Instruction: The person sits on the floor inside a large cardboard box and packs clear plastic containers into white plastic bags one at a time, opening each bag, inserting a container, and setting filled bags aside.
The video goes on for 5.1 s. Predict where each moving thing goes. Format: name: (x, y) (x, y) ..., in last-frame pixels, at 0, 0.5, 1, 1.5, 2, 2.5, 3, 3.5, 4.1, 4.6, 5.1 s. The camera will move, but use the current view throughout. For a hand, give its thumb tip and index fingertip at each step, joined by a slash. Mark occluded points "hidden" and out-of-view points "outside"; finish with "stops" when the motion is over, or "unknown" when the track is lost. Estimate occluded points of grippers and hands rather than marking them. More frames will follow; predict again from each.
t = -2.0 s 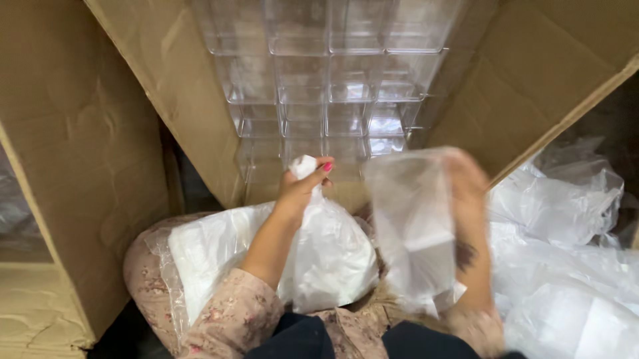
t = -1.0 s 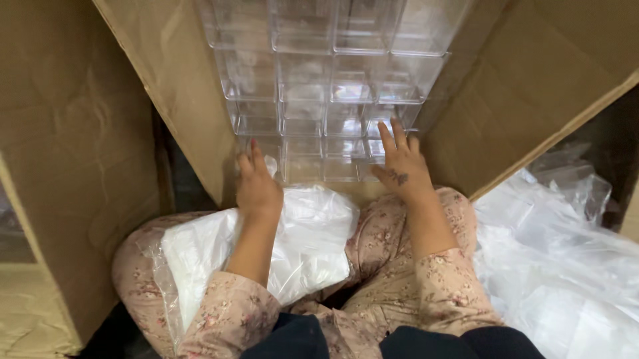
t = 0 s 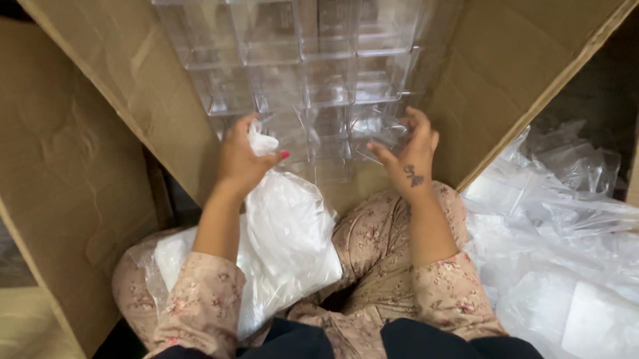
bunch of white plastic bags: (285, 214) (299, 222) (312, 205) (317, 224) (324, 235) (321, 248) (317, 247) (323, 242) (312, 254) (311, 235) (317, 234)
clear plastic container: hidden hidden hidden hidden (295, 146) (295, 146) (295, 146) (296, 151) (324, 193) (460, 195) (578, 224)
thin translucent plastic bag: hidden hidden hidden hidden (319, 211) (300, 209) (311, 202) (295, 188) (313, 207) (441, 200) (568, 229)
left hand: (282, 153)/(257, 115) (273, 167)/(258, 152) (280, 178)/(292, 156) (317, 186)/(312, 172) (316, 188)/(310, 176) (280, 174)/(309, 172) (282, 176)/(294, 175) (274, 169)/(287, 165) (292, 176)/(309, 172) (298, 185)/(314, 169) (299, 177)/(303, 166)
right hand: (371, 147)/(412, 110) (360, 141)/(374, 116) (311, 217)/(307, 214) (329, 193)/(330, 191) (332, 191)/(330, 183) (384, 147)/(378, 178) (368, 152)/(359, 167) (309, 149)/(310, 135) (332, 155)/(327, 153) (521, 176)/(515, 166) (546, 185)/(561, 188)

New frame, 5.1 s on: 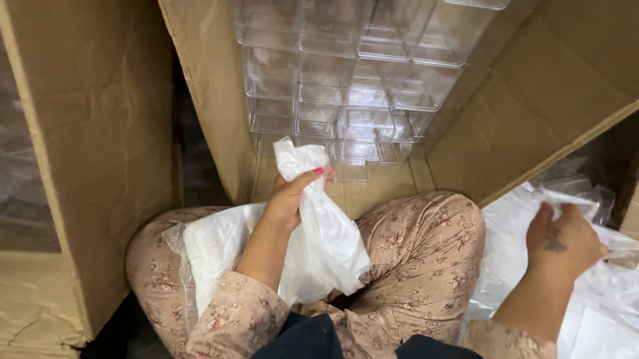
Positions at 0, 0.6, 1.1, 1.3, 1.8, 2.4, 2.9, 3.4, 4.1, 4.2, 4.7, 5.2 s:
bunch of white plastic bags: (327, 231) (327, 231) (325, 229) (332, 236) (329, 234) (330, 237) (328, 213) (320, 230) (322, 232) (326, 232) (318, 233) (331, 229)
thin translucent plastic bag: (569, 254) (548, 244) (548, 244) (548, 244) hidden hidden hidden hidden hidden hidden hidden hidden
clear plastic container: hidden (361, 138) (359, 136) (345, 146) (340, 146) (340, 146) (338, 142) (334, 176) (530, 186) (546, 214) (553, 236) (530, 220)
thin translucent plastic bag: hidden hidden hidden hidden (325, 197) (324, 197) (331, 177) (333, 186) (527, 192) (540, 214) (552, 233) (540, 215)
left hand: (318, 171)/(320, 161) (310, 164)/(308, 163) (311, 176)/(305, 164) (318, 181)/(309, 166) (309, 174)/(302, 168) (293, 162)/(312, 168) (303, 147)/(300, 148) (312, 158)/(318, 147) (301, 171)/(304, 155) (302, 176)/(304, 163) (292, 172)/(292, 173) (317, 170)/(315, 164)
right hand: (545, 210)/(558, 215) (393, 153)/(425, 124) (327, 148)/(351, 117) (331, 162)/(355, 136) (337, 177)/(335, 178) (350, 157)/(332, 166) (365, 147)/(382, 126) (360, 151)/(355, 148) (626, 239)/(601, 259) outside/(621, 268) outside (476, 173)/(486, 175)

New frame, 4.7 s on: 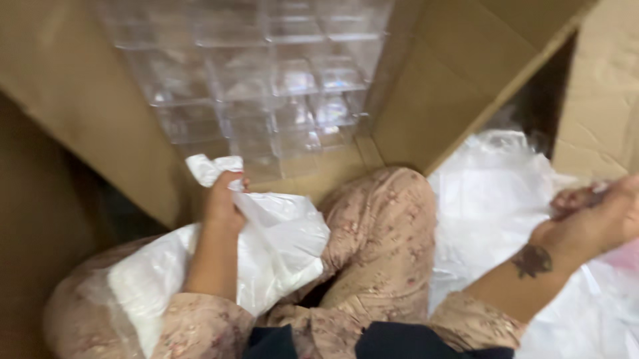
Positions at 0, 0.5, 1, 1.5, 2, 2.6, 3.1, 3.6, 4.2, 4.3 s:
bunch of white plastic bags: (280, 229) (290, 224) (291, 222) (292, 228) (292, 228) (304, 233) (308, 233) (310, 247) (279, 261) (279, 268)
clear plastic container: (494, 189) (465, 188) stops
thin translucent plastic bag: (494, 184) (478, 174) stops
clear plastic container: hidden hidden hidden (295, 145) (295, 145) (292, 163) (294, 179) (313, 191) (288, 226) (301, 237)
thin translucent plastic bag: hidden hidden (280, 188) (284, 196) (284, 196) (294, 183) (296, 189) (316, 196) (283, 227) (296, 235)
left hand: (238, 173)/(238, 174) (262, 167)/(259, 160) (255, 165)/(250, 159) (260, 161)/(259, 167) (249, 159)/(261, 161) (266, 163)/(273, 169) (271, 164)/(277, 164) (281, 171)/(299, 171) (284, 180)/(285, 174) (276, 180)/(280, 174)
right hand: (632, 187)/(604, 200) (416, 142)/(425, 143) (287, 165)/(296, 166) (282, 163)/(280, 168) (286, 165)/(283, 169) (310, 143)/(316, 126) (305, 151)/(303, 147) (301, 153)/(296, 148) (296, 231)/(293, 188) (313, 238)/(308, 201)

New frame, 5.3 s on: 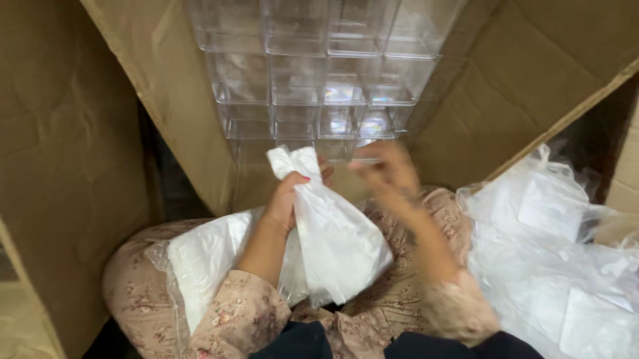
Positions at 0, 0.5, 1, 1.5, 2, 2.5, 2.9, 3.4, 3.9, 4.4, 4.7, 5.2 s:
bunch of white plastic bags: (334, 234) (326, 243) (326, 241) (327, 241) (324, 243) (316, 237) (311, 231) (318, 239) (309, 276) (307, 238) (313, 241) (315, 235)
clear plastic container: hidden (293, 152) (293, 152) (293, 152) (293, 152) (293, 152) (295, 171) (309, 189) (303, 241) (407, 220) outside hidden
thin translucent plastic bag: hidden hidden hidden (320, 204) (320, 216) (311, 199) (302, 190) (312, 201) (303, 247) (401, 222) outside (580, 241)
left hand: (305, 181)/(318, 164) (313, 179)/(309, 168) (312, 179)/(303, 169) (294, 165)/(310, 168) (309, 169)/(310, 170) (276, 156)/(281, 162) (267, 153)/(274, 159) (288, 158)/(290, 157) (294, 162)/(295, 169) (289, 166)/(286, 167) stops
right hand: (357, 169)/(362, 157) (318, 191)/(322, 172) (322, 181)/(322, 174) (325, 176)/(325, 178) (317, 186)/(316, 184) (332, 153)/(341, 153) (309, 147)/(308, 142) (318, 158)/(312, 162) (304, 227)/(303, 203) (457, 214)/(444, 221) outside (490, 191)/(527, 159)

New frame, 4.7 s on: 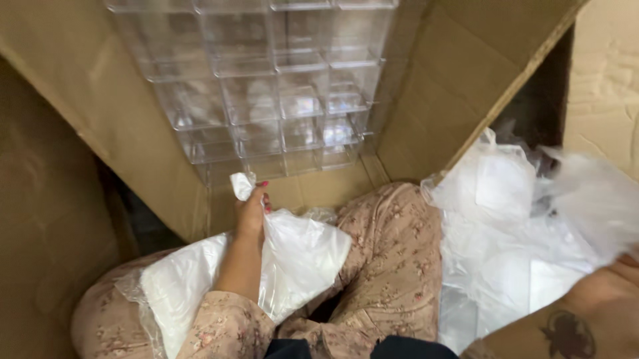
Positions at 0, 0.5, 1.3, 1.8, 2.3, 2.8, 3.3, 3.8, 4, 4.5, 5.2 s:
bunch of white plastic bags: (298, 254) (298, 248) (204, 152) (200, 96) (218, 98) (212, 100) (224, 155) (257, 207) (256, 206) (245, 234) (264, 286)
thin translucent plastic bag: (594, 204) (543, 215) hidden hidden hidden hidden hidden hidden hidden hidden hidden
stack of clear plastic containers: (275, 45) (275, 45) (275, 45) (262, 9) (264, 12) (267, 16) (285, 78) (278, 124) stops
left hand: (265, 185)/(264, 185) (265, 183)/(264, 184) (152, 103)/(142, 91) (110, 7)/outside outside (118, 7)/outside (137, 82)/(133, 71) (185, 164)/(196, 161) (181, 165)/(178, 154) (184, 214)/(195, 205) (217, 198)/(241, 183)
right hand: outside (457, 180)/(485, 146) (477, 95)/(535, 77) (396, 4)/outside outside outside (424, 59)/(431, 51) (386, 135)/(381, 141) (387, 132)/(378, 137) (272, 218)/(286, 198) (252, 291)/(246, 274)

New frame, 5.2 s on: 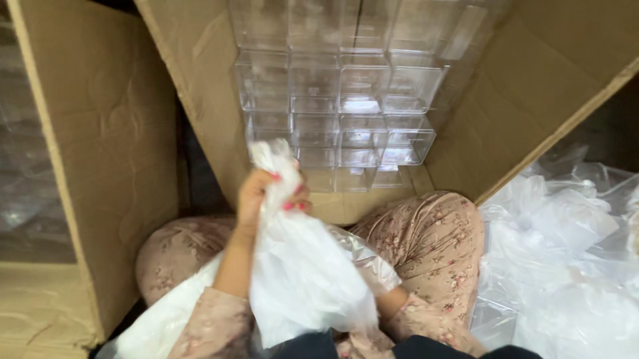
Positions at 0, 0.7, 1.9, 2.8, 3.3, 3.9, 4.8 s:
bunch of white plastic bags: (300, 264) (325, 246) (344, 250) (313, 255) (326, 278) (313, 256) (302, 246)
clear plastic container: (316, 142) (316, 142) (317, 147) (337, 203) (340, 214) (331, 243) (554, 213)
thin translucent plastic bag: hidden (323, 208) (322, 189) (334, 213) (334, 226) (329, 243) (544, 213)
left hand: (273, 174)/(295, 164) (309, 183)/(305, 179) (301, 166)/(325, 165) (321, 177)/(330, 167) (327, 181)/(334, 186) (312, 171)/(315, 173) (277, 180)/(268, 161)
right hand: (286, 267)/(282, 252) (331, 189)/(329, 174) (328, 149)/(336, 140) (371, 172)/(366, 168) (372, 173)/(366, 173) (335, 271)/(341, 217) (523, 203)/(590, 181)

